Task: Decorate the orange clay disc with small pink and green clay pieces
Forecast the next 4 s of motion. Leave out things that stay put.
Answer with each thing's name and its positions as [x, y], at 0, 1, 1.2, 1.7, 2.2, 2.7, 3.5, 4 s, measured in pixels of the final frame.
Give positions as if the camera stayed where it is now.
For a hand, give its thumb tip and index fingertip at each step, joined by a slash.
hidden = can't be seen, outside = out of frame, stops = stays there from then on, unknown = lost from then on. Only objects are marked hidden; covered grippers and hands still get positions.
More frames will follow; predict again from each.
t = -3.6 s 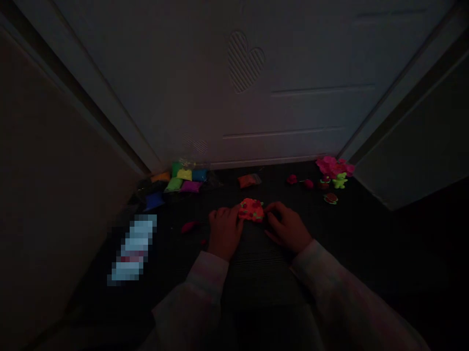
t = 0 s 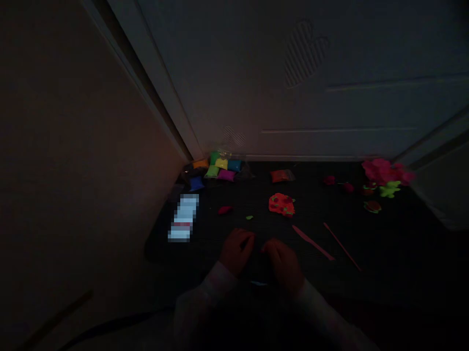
small dark pink clay strip: hidden [256, 237] [260, 239] [256, 237] [261, 248] hidden hidden hidden
right hand: [265, 242]/[259, 251] [261, 244]/[254, 240] [263, 243]/[258, 244] [260, 244]/[256, 240] [263, 246]/[263, 248] [271, 270]/[265, 252] [266, 271]/[263, 248] [265, 265]/[266, 241]

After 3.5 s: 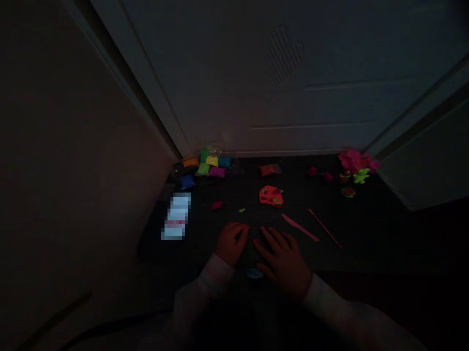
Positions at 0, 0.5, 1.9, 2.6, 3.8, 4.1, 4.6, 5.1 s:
right hand: [260, 257]/[256, 237] [259, 252]/[259, 230] [256, 255]/[253, 233] [254, 258]/[251, 233] [251, 254]/[246, 234] [249, 254]/[245, 232] [250, 252]/[245, 231] [247, 255]/[242, 231]

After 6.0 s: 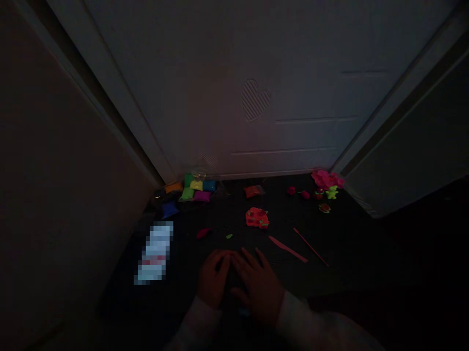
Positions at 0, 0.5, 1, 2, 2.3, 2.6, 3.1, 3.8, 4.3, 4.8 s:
small dark pink clay strip: hidden hidden [235, 257] [231, 252] [238, 241] [238, 239] [233, 249] [229, 252] [234, 247] [236, 242]
right hand: [232, 292]/[228, 259] [231, 292]/[227, 261] [240, 261]/[239, 256] [232, 252]/[239, 256] [236, 244]/[243, 248] [235, 245]/[243, 249] [234, 246]/[241, 250] stops

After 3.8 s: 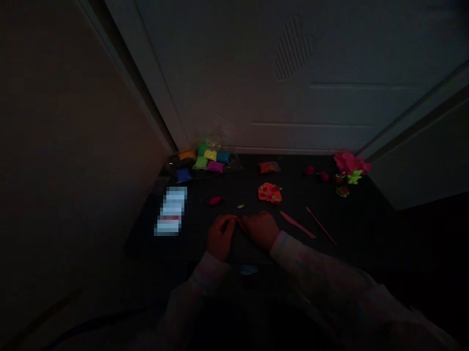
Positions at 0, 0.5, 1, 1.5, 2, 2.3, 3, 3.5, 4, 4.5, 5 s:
pink plastic clay knife: [298, 224] [298, 224] [298, 224] [298, 224] [298, 224] [296, 225] [294, 228] [261, 234] [259, 233] [259, 234] [261, 230]
small dark pink clay strip: [239, 219] [245, 215] [246, 211] [239, 221] [246, 213] [247, 231] [250, 230] [250, 234] [253, 226] stops
left hand: [233, 220]/[237, 218] [233, 220]/[238, 218] [233, 219]/[238, 218] [233, 219]/[238, 218] [233, 219]/[238, 218] [235, 222]/[240, 217] [247, 233]/[248, 231] [232, 230]/[240, 223] [240, 239]/[250, 231] [250, 239]/[255, 228] [239, 234]/[248, 224]
right hand: [242, 217]/[248, 221] [243, 217]/[249, 221] [243, 216]/[249, 220] [241, 218]/[247, 221] [242, 216]/[249, 220] [262, 210]/[265, 213] [297, 228]/[295, 231] [263, 234]/[260, 234] [260, 234]/[257, 236] [260, 235]/[258, 236] [262, 229]/[260, 230]

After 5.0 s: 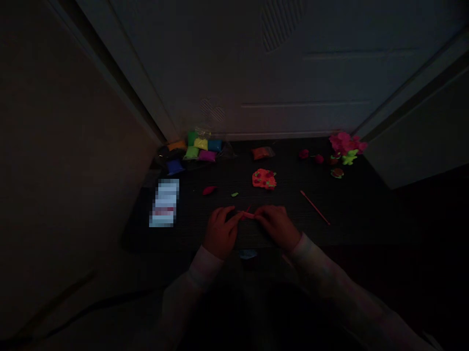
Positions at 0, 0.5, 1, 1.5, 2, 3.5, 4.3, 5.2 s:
pink plastic clay knife: [255, 216] [253, 217] [254, 217] [254, 208] [253, 211] [253, 209] [254, 207] [252, 214]
left hand: [233, 222]/[242, 212] [241, 225]/[246, 214] [241, 228]/[244, 218] [242, 228]/[244, 218] [244, 226]/[245, 211] [248, 227]/[246, 209] [249, 228]/[248, 214] [242, 223]/[247, 213]
right hand: [256, 216]/[254, 217] [255, 218]/[251, 217] [253, 218]/[251, 217] [259, 215]/[250, 209] [257, 217]/[245, 212] [259, 217]/[248, 211] [259, 211]/[251, 207] [258, 221]/[246, 214]

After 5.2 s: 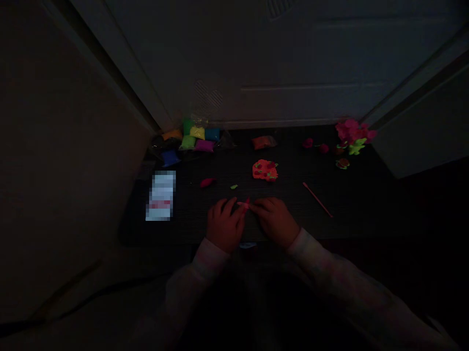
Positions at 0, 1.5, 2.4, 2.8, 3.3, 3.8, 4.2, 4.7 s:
pink plastic clay knife: [252, 207] [252, 209] [252, 208] [251, 211] [251, 215] [251, 213] [250, 214] [249, 218]
left hand: [242, 216]/[246, 206] [236, 219]/[244, 210] [237, 218]/[243, 214] [237, 220]/[240, 216] [240, 225]/[244, 214] [239, 229]/[242, 217] stops
right hand: [258, 215]/[246, 207] [257, 217]/[246, 211] [255, 214]/[249, 210] [257, 218]/[248, 210] [256, 223]/[247, 215] [255, 221]/[248, 215] [256, 220]/[248, 213] [254, 227]/[245, 219]

